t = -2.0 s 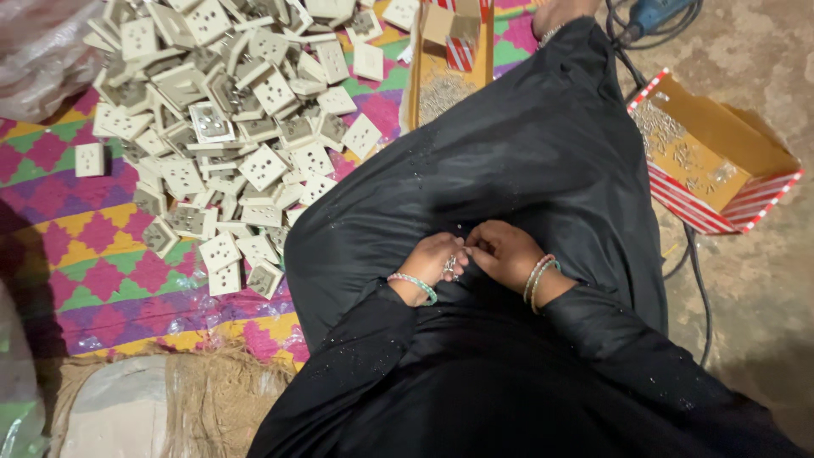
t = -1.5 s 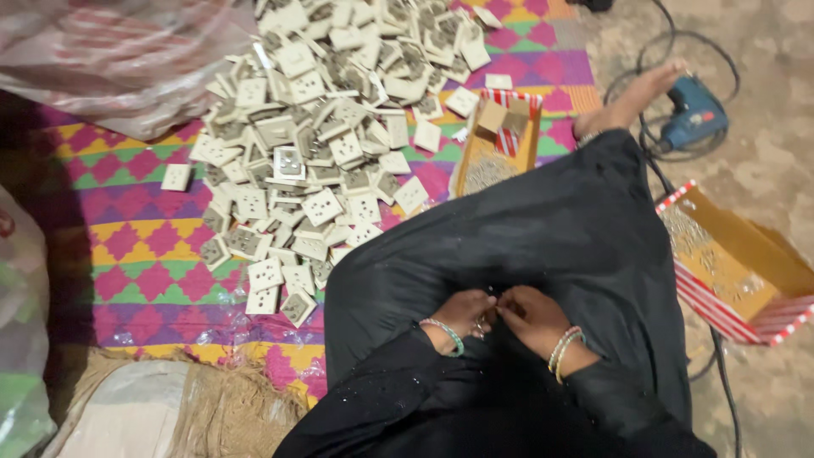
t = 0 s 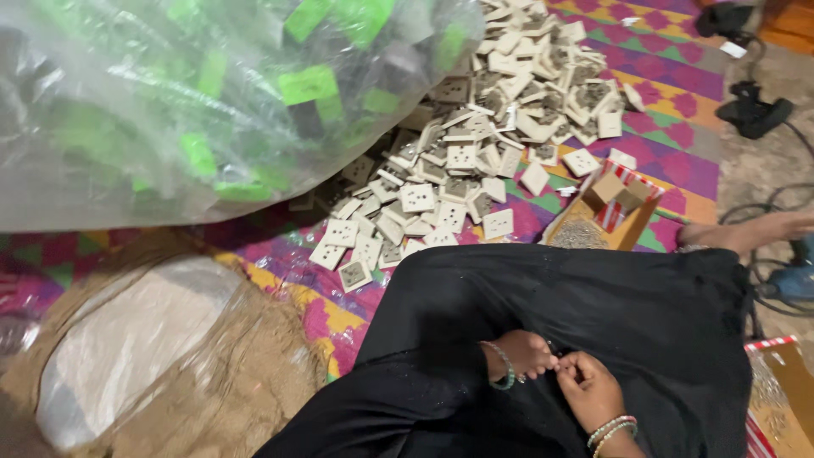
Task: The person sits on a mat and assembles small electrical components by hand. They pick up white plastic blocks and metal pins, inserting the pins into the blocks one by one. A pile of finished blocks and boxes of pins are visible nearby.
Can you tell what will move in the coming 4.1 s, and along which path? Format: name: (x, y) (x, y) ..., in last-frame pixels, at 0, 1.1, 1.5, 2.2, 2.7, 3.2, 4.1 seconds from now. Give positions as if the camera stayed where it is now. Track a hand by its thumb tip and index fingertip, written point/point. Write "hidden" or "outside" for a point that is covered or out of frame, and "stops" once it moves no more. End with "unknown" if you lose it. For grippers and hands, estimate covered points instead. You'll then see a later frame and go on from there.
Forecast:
handful of small metal pins: (521, 377) (531, 372) (530, 368) (535, 361) (536, 361) (533, 363) (525, 360)
left hand: (558, 358)/(551, 367) (565, 344)/(555, 376) (568, 338)/(561, 371) (561, 344)/(559, 350) (561, 347)/(558, 352) (559, 352)/(556, 356) (555, 342)/(548, 353)
right hand: (562, 369)/(566, 367) (544, 371)/(548, 365) (545, 362)/(550, 360) (567, 354)/(564, 346) (570, 355)/(565, 348) (564, 361)/(563, 355) (558, 352)/(559, 347)

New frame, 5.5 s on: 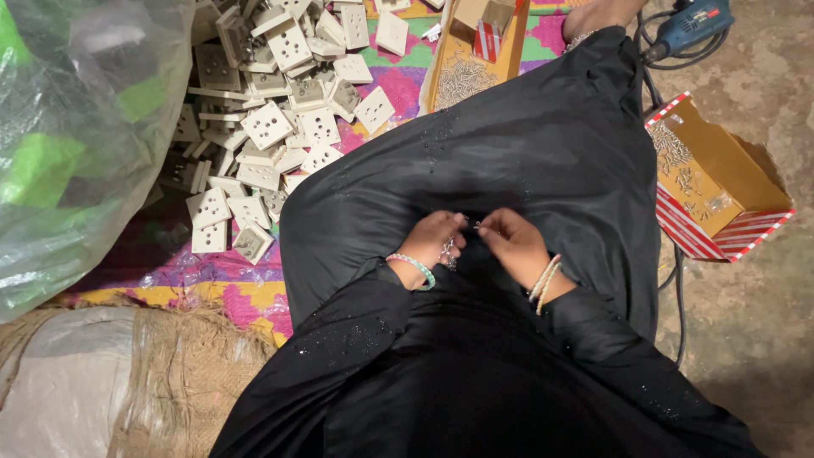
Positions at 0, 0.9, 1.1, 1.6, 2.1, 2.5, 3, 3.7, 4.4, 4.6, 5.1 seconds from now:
left hand: (458, 215)/(465, 226) (467, 221)/(477, 234) (467, 222)/(477, 238) (467, 225)/(478, 251) (466, 226)/(464, 254) (465, 228)/(469, 248) (465, 237)/(469, 242) (462, 237)/(467, 241) (459, 233)/(463, 244) (461, 240)/(466, 243) (460, 239)/(466, 244)
right hand: (483, 232)/(482, 227) (464, 257)/(466, 261) (469, 261)/(463, 258) (471, 266)/(472, 274) (469, 267)/(465, 277) (461, 270)/(462, 271) (474, 243)/(474, 241) (475, 241)/(474, 238) (472, 247)/(473, 242) stops

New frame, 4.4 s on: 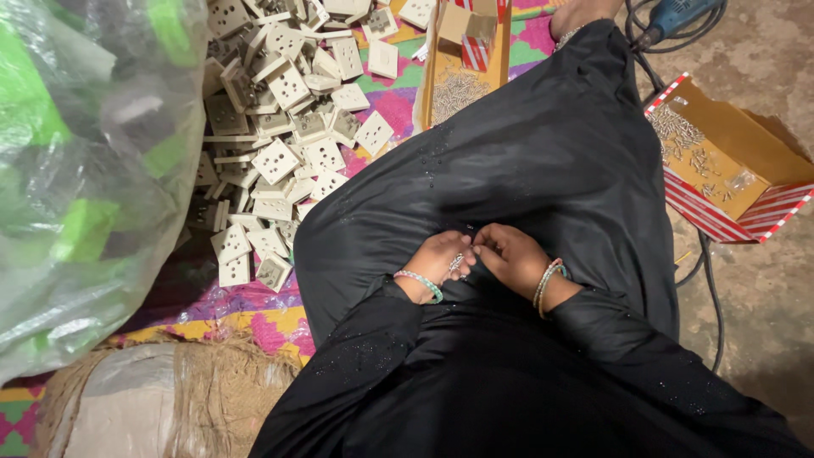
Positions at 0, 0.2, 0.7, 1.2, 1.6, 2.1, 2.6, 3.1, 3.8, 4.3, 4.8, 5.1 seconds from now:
left hand: (464, 238)/(470, 250) (467, 245)/(473, 248) (466, 245)/(473, 249) (464, 235)/(469, 250) (465, 237)/(469, 250) (473, 248)/(475, 250) (452, 224)/(473, 235) (465, 228)/(478, 245) (467, 240)/(472, 248) (472, 245)/(473, 252) (469, 246)/(472, 250) (466, 235)/(469, 254)

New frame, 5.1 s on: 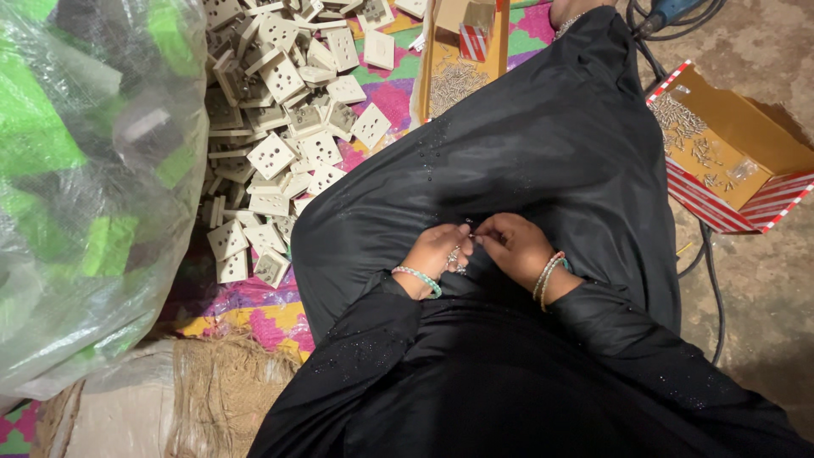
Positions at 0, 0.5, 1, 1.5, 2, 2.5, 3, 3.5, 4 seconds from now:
left hand: (466, 225)/(469, 244) (460, 228)/(470, 236) (458, 221)/(466, 224) (460, 218)/(478, 221) (469, 234)/(474, 237) (463, 228)/(466, 237) (464, 229)/(469, 238) stops
right hand: (480, 238)/(481, 234) (482, 237)/(484, 232) (483, 236)/(483, 232) (472, 252)/(467, 245) (481, 239)/(480, 235) (478, 242)/(480, 238) (481, 239)/(479, 232) (484, 240)/(483, 236) (488, 237)/(488, 231)

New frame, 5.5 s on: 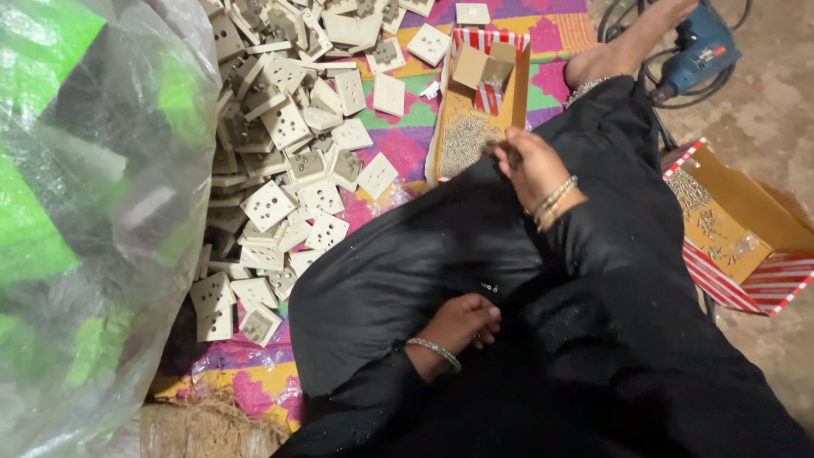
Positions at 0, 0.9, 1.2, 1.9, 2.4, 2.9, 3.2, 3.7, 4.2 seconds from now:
handful of small metal pins: hidden (466, 313) (466, 321) (465, 331) stops
left hand: (494, 310)/(495, 318) (454, 272)/(480, 285) (447, 277)/(479, 286) (478, 304)/(485, 308) (483, 305)/(487, 309) (480, 298)/(484, 300) (485, 304)/(485, 307) (476, 296)/(485, 309) (482, 300)/(485, 315)
right hand: (512, 130)/(504, 129) (515, 316)/(508, 295) (485, 339)/(485, 326) (491, 315)/(491, 308) (496, 314)/(495, 309) (501, 317)/(502, 312) (500, 318)/(502, 316) (501, 321)/(504, 319) (507, 315)/(506, 312)

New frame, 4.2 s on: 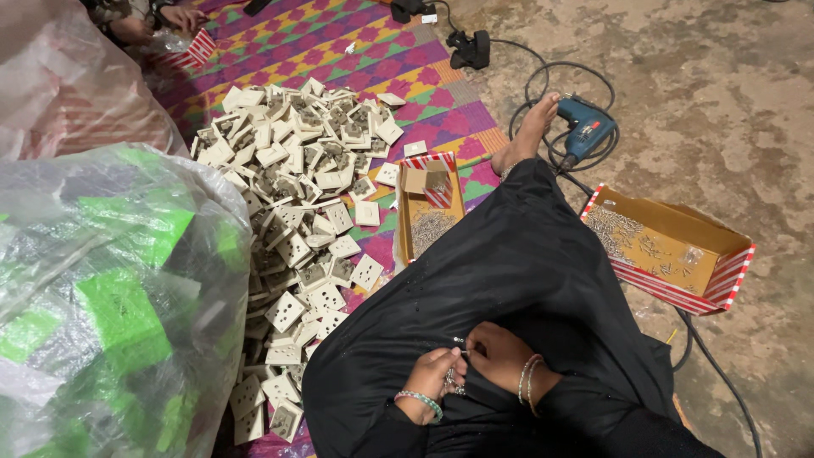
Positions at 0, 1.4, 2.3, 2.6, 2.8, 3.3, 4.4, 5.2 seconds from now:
handful of small metal pins: (453, 380) (451, 363) (448, 374) (449, 372) (448, 374) (450, 377) (468, 380) (461, 390)
left hand: (456, 349)/(463, 363) (437, 332)/(458, 332) (451, 347)/(456, 349) (452, 349)/(456, 350) (457, 353)/(459, 352) (456, 351)/(460, 355) (468, 343)/(481, 357) (471, 341)/(478, 347)
right hand: (471, 353)/(472, 351) (454, 360)/(450, 354) (460, 349)/(461, 348) (456, 355)/(460, 349) (453, 354)/(461, 350) (464, 360)/(464, 353) (487, 358)/(486, 356) (486, 345)/(489, 344)

